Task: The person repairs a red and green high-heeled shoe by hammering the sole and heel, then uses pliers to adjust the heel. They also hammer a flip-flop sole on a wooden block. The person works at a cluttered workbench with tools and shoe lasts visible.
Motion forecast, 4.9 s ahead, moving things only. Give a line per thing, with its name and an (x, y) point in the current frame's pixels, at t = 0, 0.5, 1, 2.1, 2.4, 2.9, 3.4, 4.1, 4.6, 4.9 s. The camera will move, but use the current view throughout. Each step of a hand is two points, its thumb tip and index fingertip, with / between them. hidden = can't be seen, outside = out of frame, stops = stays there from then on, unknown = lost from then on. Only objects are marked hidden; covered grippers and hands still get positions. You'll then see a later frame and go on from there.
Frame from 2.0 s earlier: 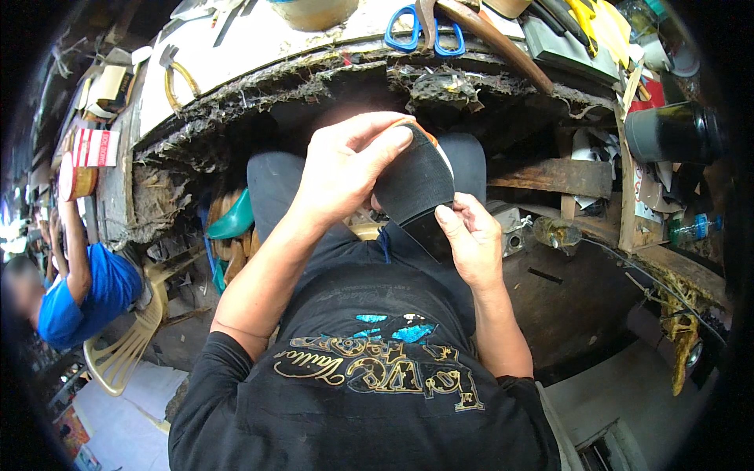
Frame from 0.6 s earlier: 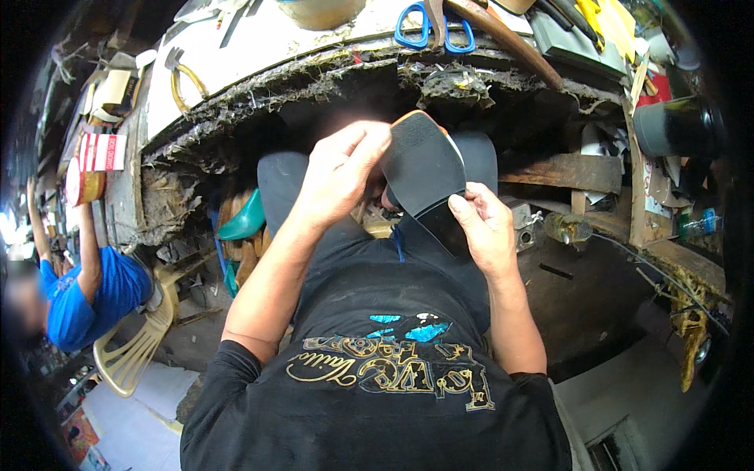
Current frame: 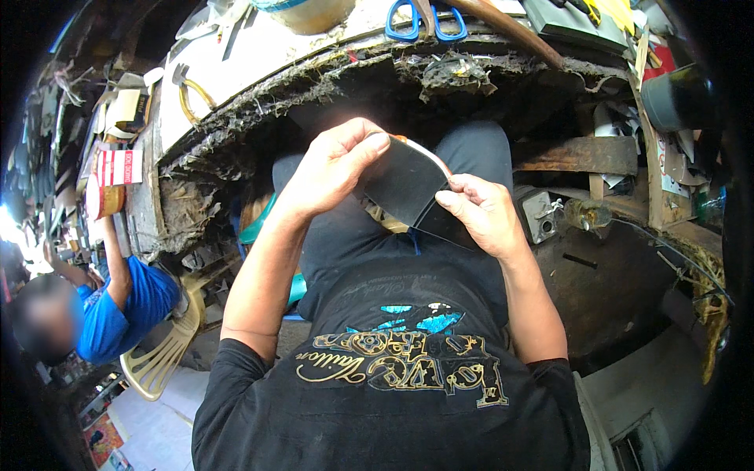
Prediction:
orange and white sandal with black sole: (410, 185) (408, 206) (423, 214) (447, 203) (446, 200) (403, 186) stops
left hand: (388, 147)/(394, 149) (399, 196)/(392, 185) (408, 197)/(413, 191) (431, 230)/(438, 184) (427, 235)/(436, 193) (388, 215)/(406, 168) (388, 225)/(396, 174) (400, 217)/(400, 171) (399, 211)/(405, 178) (401, 206)/(407, 182)
right hand: (441, 198)/(438, 188) (432, 223)/(425, 203) (449, 229)/(448, 217) (466, 222)/(465, 219) (465, 223)/(464, 222) (445, 212)/(449, 178) (420, 221)/(429, 171) (422, 210)/(419, 180) (420, 209)/(418, 185) (419, 198)/(417, 185)

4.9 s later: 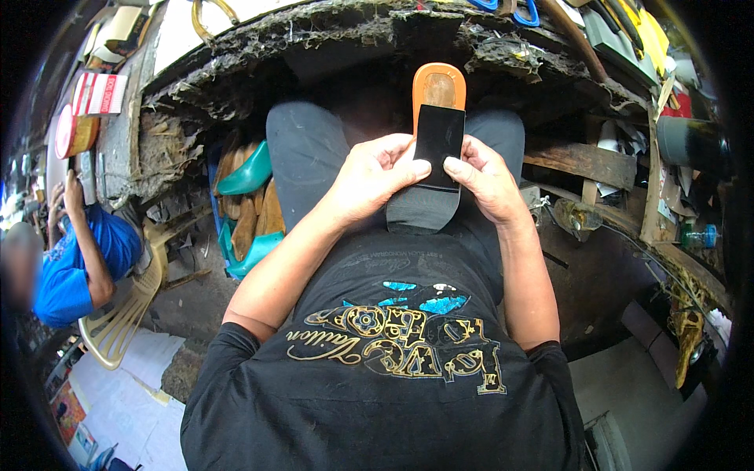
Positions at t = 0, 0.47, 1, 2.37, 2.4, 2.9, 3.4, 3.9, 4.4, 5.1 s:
orange and white sandal with black sole: (431, 152) (428, 150) (428, 152) (429, 154) (428, 153) (404, 147) (377, 165) (414, 151) (396, 132) (383, 139)
left hand: (426, 170)/(431, 148) (430, 155)/(432, 138) (433, 142)/(432, 135) (432, 124)/(431, 127) (432, 124)/(431, 128) (380, 91)/(406, 101) (313, 87)/(363, 110) (320, 201)/(347, 171) (386, 194)/(391, 175) (358, 198)/(362, 158)
right hand: (444, 166)/(440, 152) (441, 153)/(437, 150) (444, 138)/(436, 141) (444, 122)/(437, 128) (446, 119)/(438, 126) (426, 154)/(421, 140) (418, 170)/(392, 171) (502, 130)/(475, 124) (455, 127)/(444, 119) (566, 161)/(563, 147)

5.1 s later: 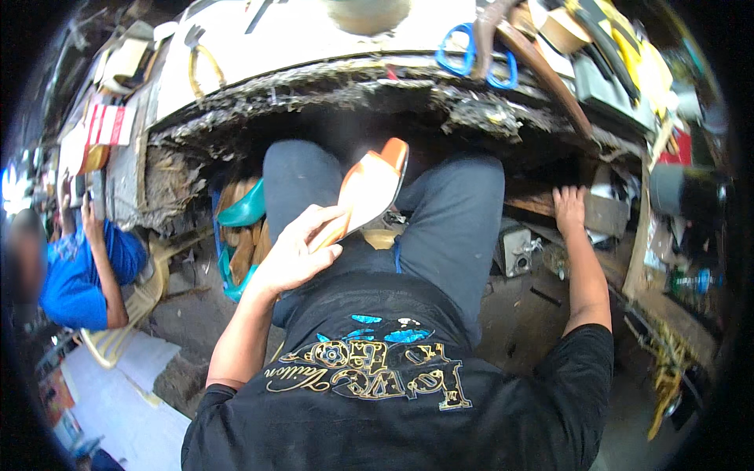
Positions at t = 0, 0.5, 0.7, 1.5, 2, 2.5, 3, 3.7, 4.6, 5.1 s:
orange and white sandal with black sole: (364, 195) (351, 199) (333, 191) (368, 204) (365, 209) (347, 224) (350, 224) (354, 223) (377, 194) (389, 196)
wooden plank: (568, 208) (550, 256) (544, 271) (399, 194) (386, 207) stops
cobbler's hammer with wooden handle: (524, 49) (524, 49) (524, 49) (524, 49) (524, 54) (465, 208) (436, 204) (488, 216) (465, 223) (455, 259)
left hand: (337, 251)/(344, 212) (317, 256)/(329, 214) (298, 254)/(307, 211) (311, 243)/(327, 212) (321, 247)/(336, 218) (297, 254)/(322, 226) (297, 253)/(323, 226) (306, 254)/(328, 226) (406, 217)/(393, 191) (413, 183)/(403, 169)
right hand: (560, 205)/(558, 191) (548, 279)/(571, 239) (553, 340)/(585, 297) (483, 261)/(468, 196) (546, 74)/(546, 43) (477, 217)/(499, 199) (448, 215)/(466, 203) (468, 229)/(484, 213) (467, 236)/(483, 218) (454, 251)/(469, 236)

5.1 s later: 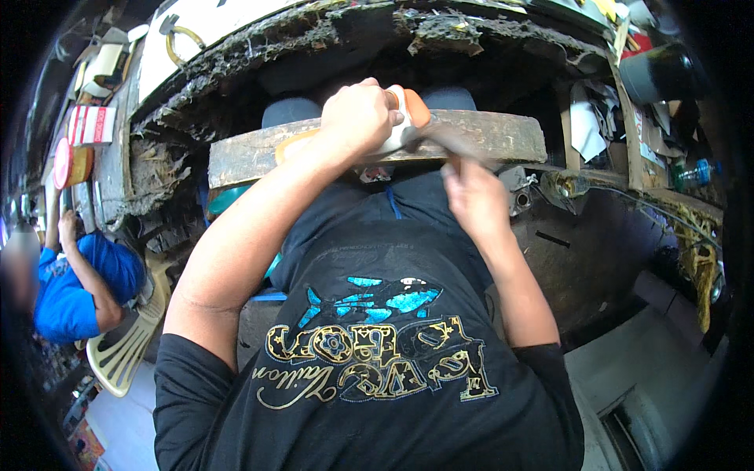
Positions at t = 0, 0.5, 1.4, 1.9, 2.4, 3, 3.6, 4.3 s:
orange and white sandal with black sole: (375, 134) (370, 130) (363, 144) (364, 150) (364, 150) (370, 144) (368, 149) (360, 148)
cobbler's hammer with wooden handle: (454, 152) (470, 133) (487, 85) (427, 112) (425, 106) (484, 116) (461, 123) (463, 107)
left hand: (395, 115)/(383, 107) (386, 112)/(375, 105) (371, 167)/(391, 141) (356, 180)/(365, 115) (347, 137)/(331, 141) (356, 132)/(339, 134) (356, 139)/(335, 142) (343, 141)/(323, 149)
right hand: (452, 168)/(462, 152) (451, 159)/(457, 142) (466, 122)/(482, 115) (442, 141)/(449, 126) (450, 129)/(453, 107) (461, 150)/(473, 136) (454, 157)/(468, 137) (471, 132)/(480, 121)

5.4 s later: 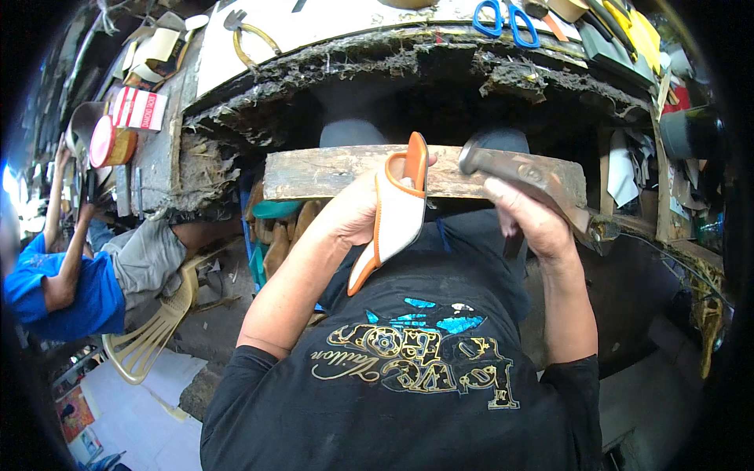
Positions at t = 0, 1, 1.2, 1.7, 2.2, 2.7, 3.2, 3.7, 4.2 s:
orange and white sandal with black sole: (395, 214) (396, 187) (405, 193) (420, 218) (400, 179) (402, 183) (391, 184) (391, 179) (389, 186)
cobbler's hammer with wooden handle: (521, 186) (506, 149) (519, 160) (515, 194) (493, 195) (490, 184) (463, 197) (464, 236) (446, 240)
left hand: (416, 182)/(428, 157) (403, 138)/(425, 134) (420, 157)/(429, 142) (442, 207)/(441, 179) (401, 181)/(419, 181) (400, 178)/(415, 192) (395, 187)/(407, 196) (395, 173)/(412, 178) (397, 180)/(412, 186)
right hand: (488, 189)/(483, 177) (473, 146)/(460, 149) (485, 174)/(480, 168) (471, 210)/(476, 210) (456, 206)/(453, 182) (444, 187)/(442, 174) (423, 205)/(419, 192) (426, 253)/(440, 246) (429, 244)/(440, 240)

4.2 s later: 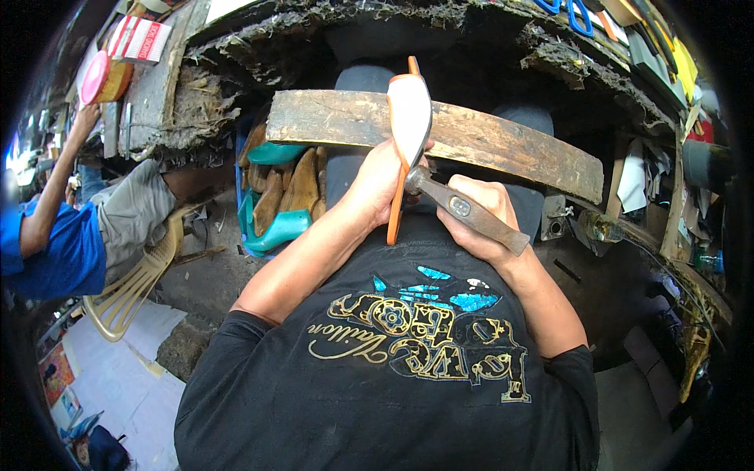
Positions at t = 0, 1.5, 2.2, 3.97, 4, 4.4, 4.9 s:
orange and white sandal with black sole: (408, 141) (416, 173) (393, 164) (376, 189) (375, 188) (378, 190) (369, 162)
cobbler's hammer with wooden handle: (463, 208) (511, 147) (482, 128) (481, 199) (480, 203) (480, 224) (515, 176)
left hand: (418, 136)/(432, 145) (404, 26)/(447, 78) (375, 55)/(415, 86) (401, 198)/(387, 152) (400, 198)/(384, 153) (390, 194)/(377, 163) (389, 161)/(373, 124)
right hand: (444, 210)/(458, 207) (467, 165)/(454, 148) (445, 120)/(453, 153) (443, 225)/(443, 213) (443, 229)/(446, 218) (450, 254)/(451, 238) (485, 195)/(480, 174)

